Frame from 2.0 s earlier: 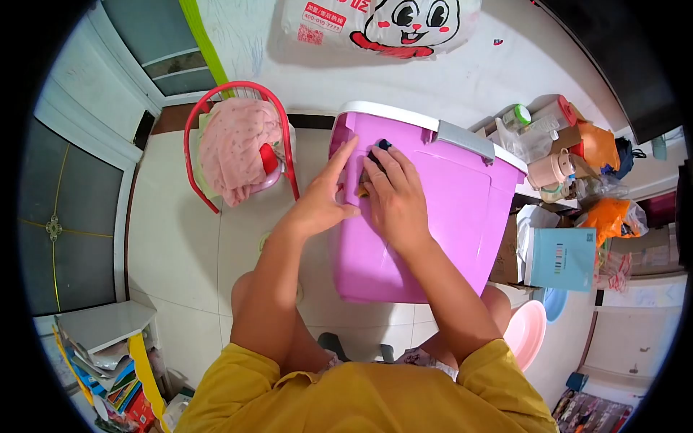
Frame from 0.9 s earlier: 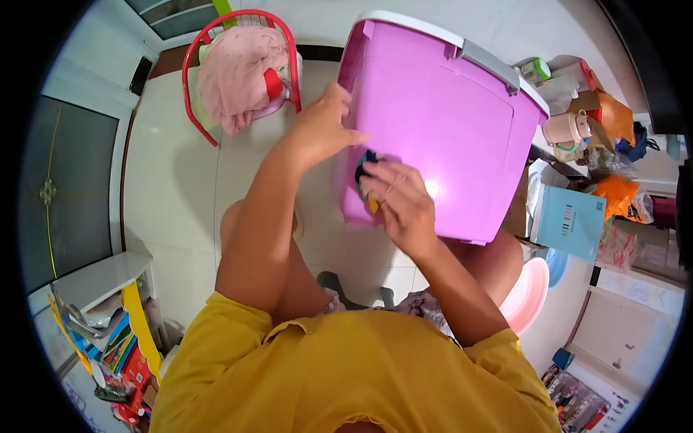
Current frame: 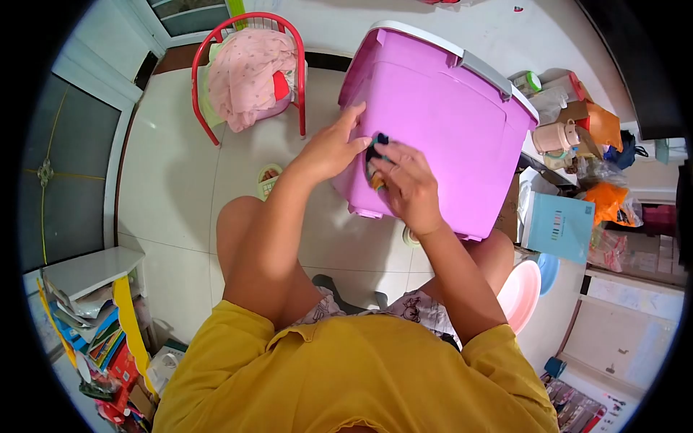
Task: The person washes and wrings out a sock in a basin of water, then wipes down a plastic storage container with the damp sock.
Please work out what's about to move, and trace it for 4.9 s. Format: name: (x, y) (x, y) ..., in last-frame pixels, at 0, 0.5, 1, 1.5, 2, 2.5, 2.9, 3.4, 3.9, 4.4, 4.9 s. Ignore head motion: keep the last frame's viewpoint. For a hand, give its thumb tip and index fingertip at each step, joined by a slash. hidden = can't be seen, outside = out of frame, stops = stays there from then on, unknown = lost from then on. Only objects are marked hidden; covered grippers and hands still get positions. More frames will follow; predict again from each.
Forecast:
teal, black and yellow patterned sock: (377, 160) (366, 191) (381, 136) (386, 119) (359, 188) (378, 118) (370, 137) (380, 111) (388, 92) (394, 111) (389, 79)
left hand: (367, 137)/(360, 102) (350, 135)/(361, 106) (359, 158)/(362, 105) (349, 164)/(363, 108) (335, 151)/(364, 107) (343, 149)/(365, 103) (360, 166)/(366, 103) (379, 153)/(362, 108) (381, 155)/(362, 110) (387, 132)/(366, 81) (381, 109)/(365, 80)
right hand: (386, 177)/(377, 159) (381, 207)/(368, 192) (386, 156)/(381, 133) (395, 140)/(384, 112) (375, 210)/(360, 192) (383, 140)/(375, 114) (374, 159)/(367, 136) (382, 141)/(375, 114) (395, 103)/(389, 81) (396, 131)/(391, 107) (388, 104)/(386, 75)

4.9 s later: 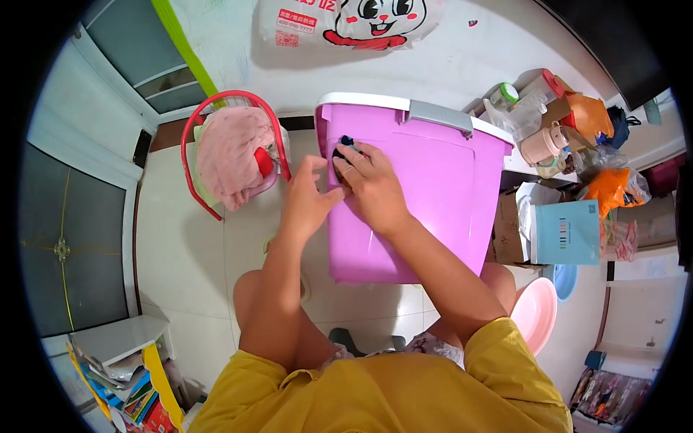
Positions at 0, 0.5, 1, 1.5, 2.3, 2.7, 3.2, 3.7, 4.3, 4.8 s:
teal, black and yellow patterned sock: (343, 158) (374, 153) (349, 136) (370, 129) (355, 123) (354, 122) (339, 122) stops
left hand: (344, 188)/(324, 161) (349, 191)/(324, 168) (342, 167)/(324, 126) (354, 166)/(330, 115) (347, 162)/(329, 116) (342, 161)/(328, 115) (339, 163)/(332, 120) stops
right hand: (348, 183)/(339, 156) (377, 172)/(372, 150) (355, 155)/(345, 127) (368, 144)/(370, 122) (357, 141)/(352, 110) (352, 145)/(348, 111) (342, 149)/(333, 119) (344, 139)/(337, 109) (341, 142)/(332, 115) (344, 146)/(340, 116)

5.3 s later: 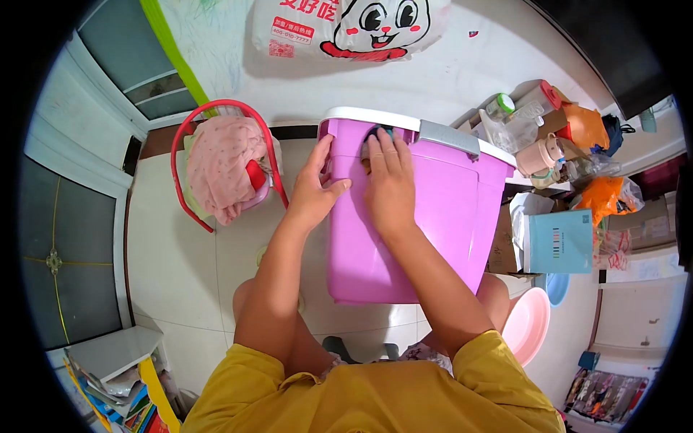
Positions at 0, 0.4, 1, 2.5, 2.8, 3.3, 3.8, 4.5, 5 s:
teal, black and yellow patterned sock: (374, 146) (356, 142) (365, 143) (383, 145) (384, 144) (386, 142) (376, 144) (387, 148) (387, 193)
left hand: (345, 182)/(331, 133) (341, 184)/(332, 133) (348, 182)/(347, 142) (354, 173)/(346, 142) (353, 174)/(346, 142) (355, 175)/(351, 135) (353, 175)/(351, 137) (349, 174)/(350, 138) (346, 175)/(352, 146)
right hand: (368, 166)/(374, 133) (353, 166)/(359, 128) (366, 159)/(366, 128) (382, 157)/(387, 136) (385, 155)/(390, 128) (391, 153)/(391, 130) (378, 164)/(378, 138) (391, 161)/(392, 142) (397, 208)/(390, 192)

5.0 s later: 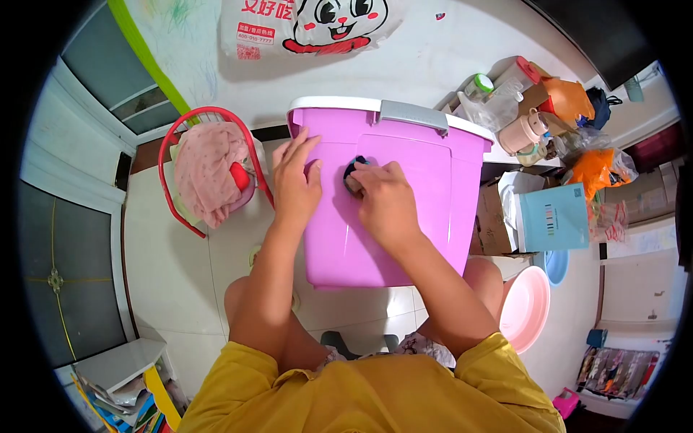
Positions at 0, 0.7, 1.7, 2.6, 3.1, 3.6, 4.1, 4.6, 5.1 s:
teal, black and yellow patterned sock: (355, 175) (384, 181) (354, 140) (362, 154) (360, 141) (350, 137) (352, 138) (386, 149) (382, 142)
left hand: (316, 162)/(318, 134) (361, 170)/(360, 151) (334, 162)/(327, 110) (340, 161)/(329, 110) (344, 162)/(335, 109) (343, 160)/(318, 108) (342, 162)/(314, 108) (340, 164)/(332, 114) (364, 163)/(373, 123)
right hand: (367, 189)/(358, 174) (403, 155)/(387, 152) (352, 158)/(351, 131) (363, 172)/(359, 145) (359, 157)/(359, 128) (354, 153)/(354, 126) (356, 152)/(352, 125) (388, 163)/(385, 137) (381, 156)/(386, 126)

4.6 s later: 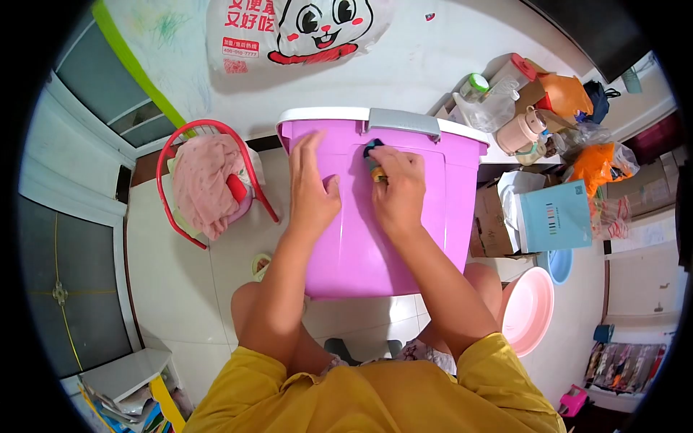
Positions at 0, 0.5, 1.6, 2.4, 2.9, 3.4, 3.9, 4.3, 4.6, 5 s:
teal, black and yellow patterned sock: (375, 159) (371, 152) (406, 152) (372, 152) (415, 154) (367, 156) (396, 152) (380, 149) (416, 153) (422, 171)
left hand: (329, 176)/(317, 126) (353, 174)/(360, 133) unknown
right hand: (378, 173)/(374, 147) (370, 166)/(374, 135) (410, 165)/(413, 135) (374, 170)/(373, 136) (421, 168)/(424, 139) (367, 171)/(369, 143) (394, 171)/(399, 138) (380, 167)/(386, 133) (417, 171)/(427, 139) (425, 190)/(426, 163)

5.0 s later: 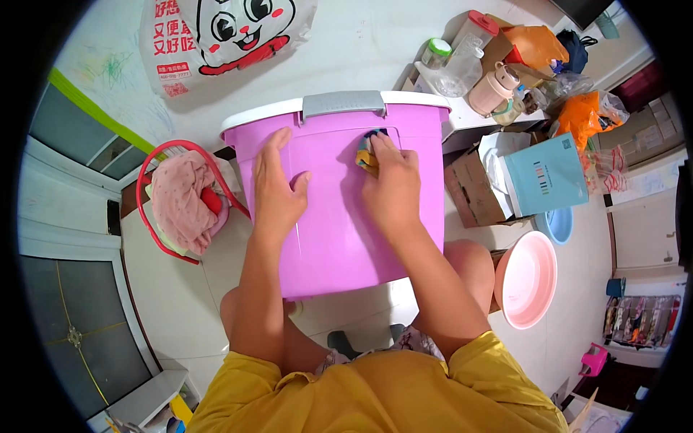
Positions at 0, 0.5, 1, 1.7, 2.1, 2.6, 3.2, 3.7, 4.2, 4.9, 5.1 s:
teal, black and yellow patterned sock: (370, 150) (321, 167) (300, 159) (299, 146) (305, 156) (332, 151) (345, 152) (329, 151) (317, 155) (319, 153) (334, 149)
left hand: (305, 172)/(287, 127) (283, 183)/(269, 126) (274, 186)/(264, 126) (275, 186)/(265, 125) (280, 186)/(267, 125) (287, 184)/(269, 120) (301, 189)/(273, 119) (303, 187)/(274, 116) (303, 189)/(278, 116) (306, 187)/(282, 119) (311, 189)/(283, 120)
right hand: (378, 170)/(374, 142) (322, 148)/(331, 136) (292, 168)/(306, 134) (293, 163)/(294, 138) (293, 183)/(284, 152) (319, 172)/(319, 140) (331, 172)/(332, 140) (317, 179)/(308, 144) (313, 186)/(298, 155) (315, 177)/(302, 148) (330, 169)/(321, 142)

